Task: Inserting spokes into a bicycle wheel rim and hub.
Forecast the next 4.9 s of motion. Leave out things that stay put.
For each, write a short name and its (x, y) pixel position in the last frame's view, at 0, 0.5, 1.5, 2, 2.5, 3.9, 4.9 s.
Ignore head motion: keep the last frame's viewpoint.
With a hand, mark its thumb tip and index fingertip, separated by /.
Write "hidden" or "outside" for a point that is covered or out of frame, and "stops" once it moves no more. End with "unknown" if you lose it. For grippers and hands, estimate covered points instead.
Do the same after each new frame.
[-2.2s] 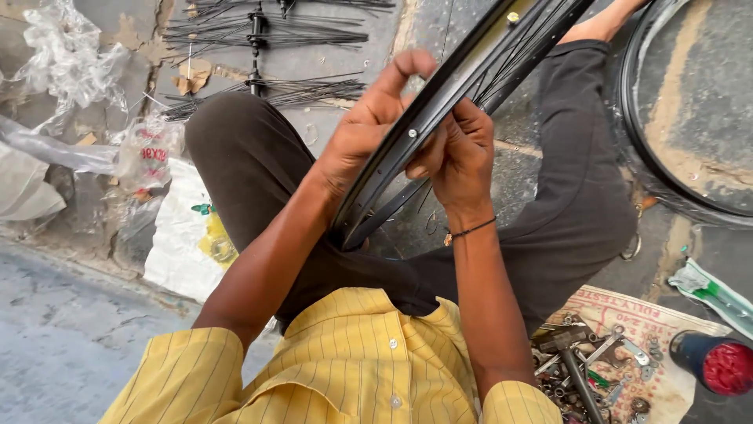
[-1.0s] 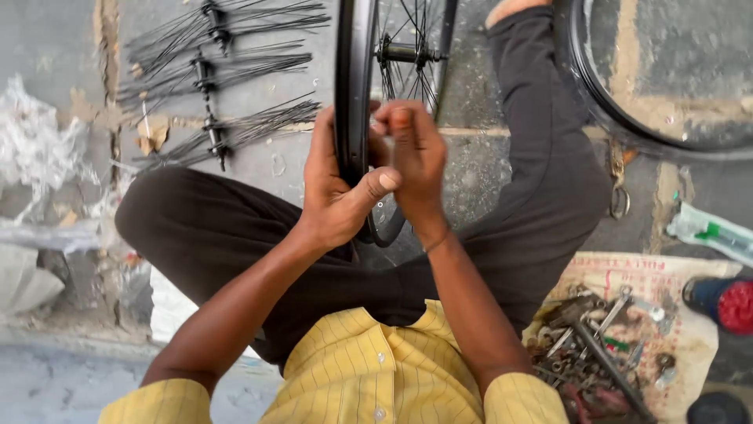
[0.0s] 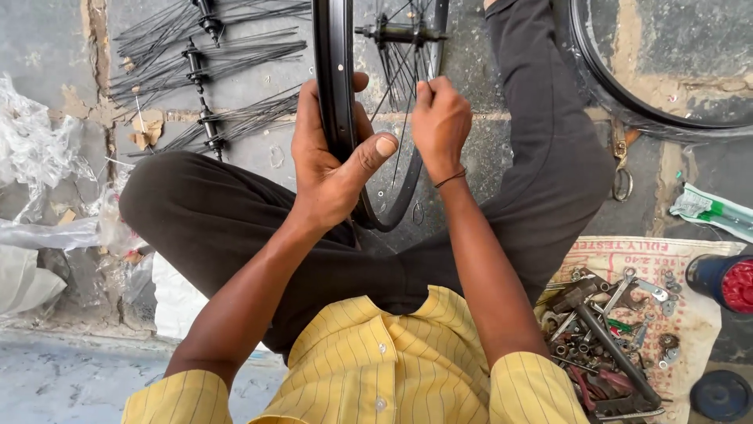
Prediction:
black bicycle wheel with hub and spokes: (379, 53) (384, 52) (389, 43) (391, 44) (397, 76) outside (263, 8)
small silver spoke nipple: hidden hidden hidden hidden hidden (446, 16) (299, 81)
left hand: (393, 137)/(358, 86) (404, 141)/(368, 91) (404, 137)/(367, 90) (401, 143)/(363, 93) (410, 163)/(391, 103) (376, 124)/(342, 74) (343, 122)/(304, 72)
right hand: (426, 82)/(431, 90) (413, 70)/(420, 74) (401, 81)/(404, 77) (421, 69)/(420, 74) (397, 107)/(390, 87) outside (292, 84)/(293, 72)

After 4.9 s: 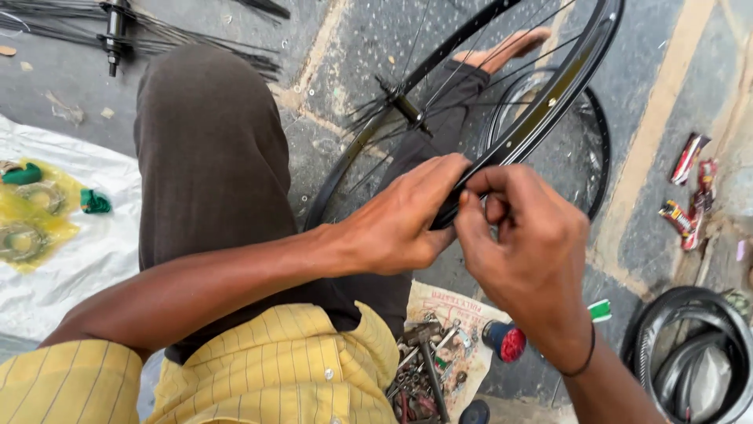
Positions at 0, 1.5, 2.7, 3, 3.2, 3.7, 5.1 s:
black bicycle wheel with hub and spokes: (465, 112) (508, 179) (485, 166) (501, 160) (483, 159) (482, 180) (458, 179)
small silver spoke nipple: (480, 197) hidden (446, 206) (447, 207) (447, 207) (449, 208) hidden
left hand: (455, 222)/(465, 178) (484, 207)/(492, 170) (457, 253)/(411, 252) (465, 218)/(428, 222) (459, 198)/(438, 206) (490, 217)/(497, 170) (458, 211)/(450, 155)
right hand: (465, 190)/(477, 185) (471, 195)/(447, 178) (394, 162)/(397, 154) (484, 189)/(470, 184) (455, 195)/(425, 201) (455, 197)/(431, 187) (415, 237)/(417, 238)

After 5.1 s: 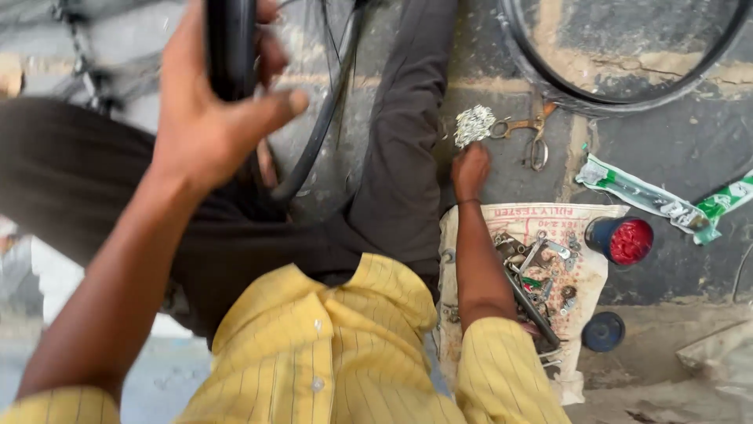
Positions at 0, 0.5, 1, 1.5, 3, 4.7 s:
black bicycle wheel with hub and spokes: (282, 53) outside outside outside (354, 27) (297, 6)
left hand: (302, 97)/(254, 23) (320, 112)/(293, 40) (315, 93)/outside (293, 81)/outside (186, 26)/(211, 63) (149, 92)/(198, 121)
right hand: (463, 151)/(467, 152) (465, 157)/(469, 162) outside outside (299, 40)/(308, 73) (390, 67)/(388, 62)

